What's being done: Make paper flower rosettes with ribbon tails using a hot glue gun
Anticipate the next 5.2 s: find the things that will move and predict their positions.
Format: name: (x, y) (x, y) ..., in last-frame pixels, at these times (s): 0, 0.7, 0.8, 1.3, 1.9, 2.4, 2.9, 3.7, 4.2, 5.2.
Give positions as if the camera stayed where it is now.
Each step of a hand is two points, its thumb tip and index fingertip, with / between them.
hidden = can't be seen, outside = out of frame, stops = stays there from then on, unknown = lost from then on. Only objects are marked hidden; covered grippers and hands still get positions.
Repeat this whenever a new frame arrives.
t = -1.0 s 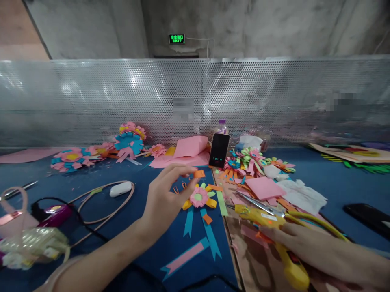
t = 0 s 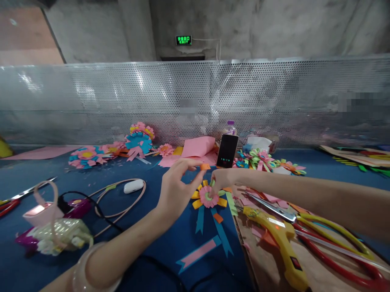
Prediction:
pink paper flower with yellow loop petals: (208, 195) (239, 166) (240, 169) (244, 173) (243, 177) (245, 177) (246, 177) (246, 177) (246, 178) (248, 180)
small orange paper loop: (205, 166) (213, 176) (215, 180) (219, 183) (220, 185) stops
left hand: (200, 172)/(204, 165) (211, 183)/(210, 178) (214, 186)/(212, 181) (218, 189)/(215, 184) (219, 190)/(220, 184) (220, 192)/(220, 184) (221, 193)/(218, 185) (223, 190)/(211, 183) (225, 189)/(215, 181) (225, 188)/(223, 181)
right hand: (207, 185)/(211, 186) (241, 163)/(245, 167) (241, 166)/(246, 170) (246, 173)/(253, 177) (244, 174)/(250, 180) (244, 175)/(249, 178) (244, 177)/(253, 181) (245, 173)/(251, 181) (244, 175)/(254, 182) (247, 181)/(249, 178)

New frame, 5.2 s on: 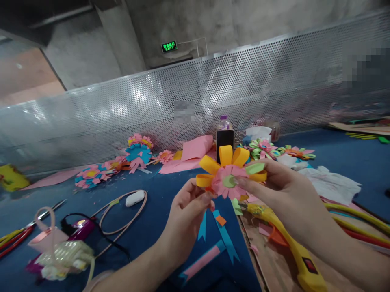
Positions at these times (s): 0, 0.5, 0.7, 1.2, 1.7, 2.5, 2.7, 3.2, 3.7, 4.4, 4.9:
pink paper flower with yellow loop petals: (230, 180) (227, 188) (225, 192) (222, 201) (220, 206) (225, 215) stops
small orange paper loop: (210, 191) (211, 185) (211, 183) (213, 178) (215, 184) (222, 190) (222, 190) (223, 192) (224, 191) stops
left hand: (212, 191)/(213, 183) (182, 171)/(220, 184) (182, 173)/(223, 196) (217, 198)/(220, 191) (222, 202)/(220, 194) (228, 214)/(222, 205) (228, 213)/(223, 205) (227, 214)/(224, 202) (225, 209)/(216, 180) stops

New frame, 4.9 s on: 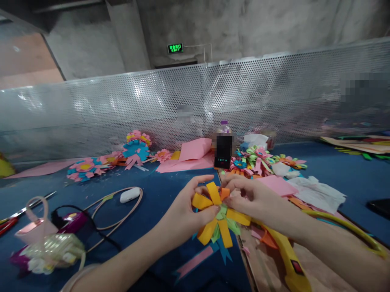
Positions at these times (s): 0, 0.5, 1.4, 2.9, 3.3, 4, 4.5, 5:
pink paper flower with yellow loop petals: (221, 213) (221, 217) (224, 229) (225, 242) (225, 243) (225, 239) stops
small orange paper loop: (224, 194) (224, 200) (228, 208) (232, 214) (233, 214) (233, 212) stops
left hand: (221, 208)/(216, 180) (219, 208)/(213, 181) (227, 217)/(217, 185) (224, 225)/(222, 189) (226, 225)/(224, 190) (227, 219)/(221, 189) (228, 217)/(221, 188) (229, 216)/(220, 187)
right hand: (226, 198)/(229, 203) (230, 205)/(228, 208) (233, 216)/(229, 215) (228, 221)/(232, 231) (229, 225)/(233, 235) (227, 221)/(231, 228) (226, 218)/(228, 227) (226, 217)/(228, 225)

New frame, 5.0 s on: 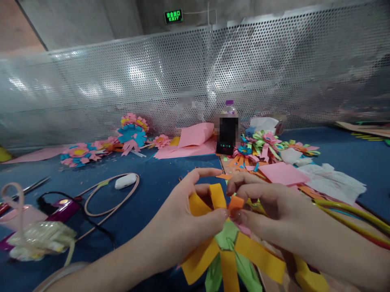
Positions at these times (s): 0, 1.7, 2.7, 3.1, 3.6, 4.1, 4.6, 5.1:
yellow hot glue gun: (300, 263) (300, 263) (300, 263) (300, 263) (300, 263) (302, 224) (328, 203) hidden
small orange paper loop: (236, 205) (252, 229) (230, 192) (210, 231) (189, 203) hidden hidden hidden
small orange paper loop: hidden hidden hidden hidden (215, 211) (216, 210) (221, 204) (240, 213)
left hand: (235, 210)/(223, 176) (243, 238)/(232, 181) (223, 199)/(215, 156) (206, 164)/(216, 184) (194, 172)/(194, 171) (219, 215)/(227, 208) (225, 212)/(233, 208) (248, 212)/(245, 207)

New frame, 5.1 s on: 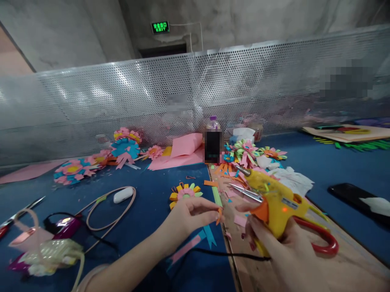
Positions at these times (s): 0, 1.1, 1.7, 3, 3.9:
yellow hot glue gun: (279, 200) (252, 206) (257, 209) (254, 218) (253, 217)
small orange paper loop: (219, 215) (226, 225) (221, 224) (222, 221) (222, 221)
left hand: (221, 214)/(221, 211) (222, 213)/(220, 212) (219, 214)/(216, 210) (213, 210)/(211, 209) (215, 212)/(211, 212)
right hand: (245, 215)/(254, 216) (224, 227)/(231, 225) (225, 229)/(236, 234) (226, 223)/(234, 213) (225, 220)/(233, 216)

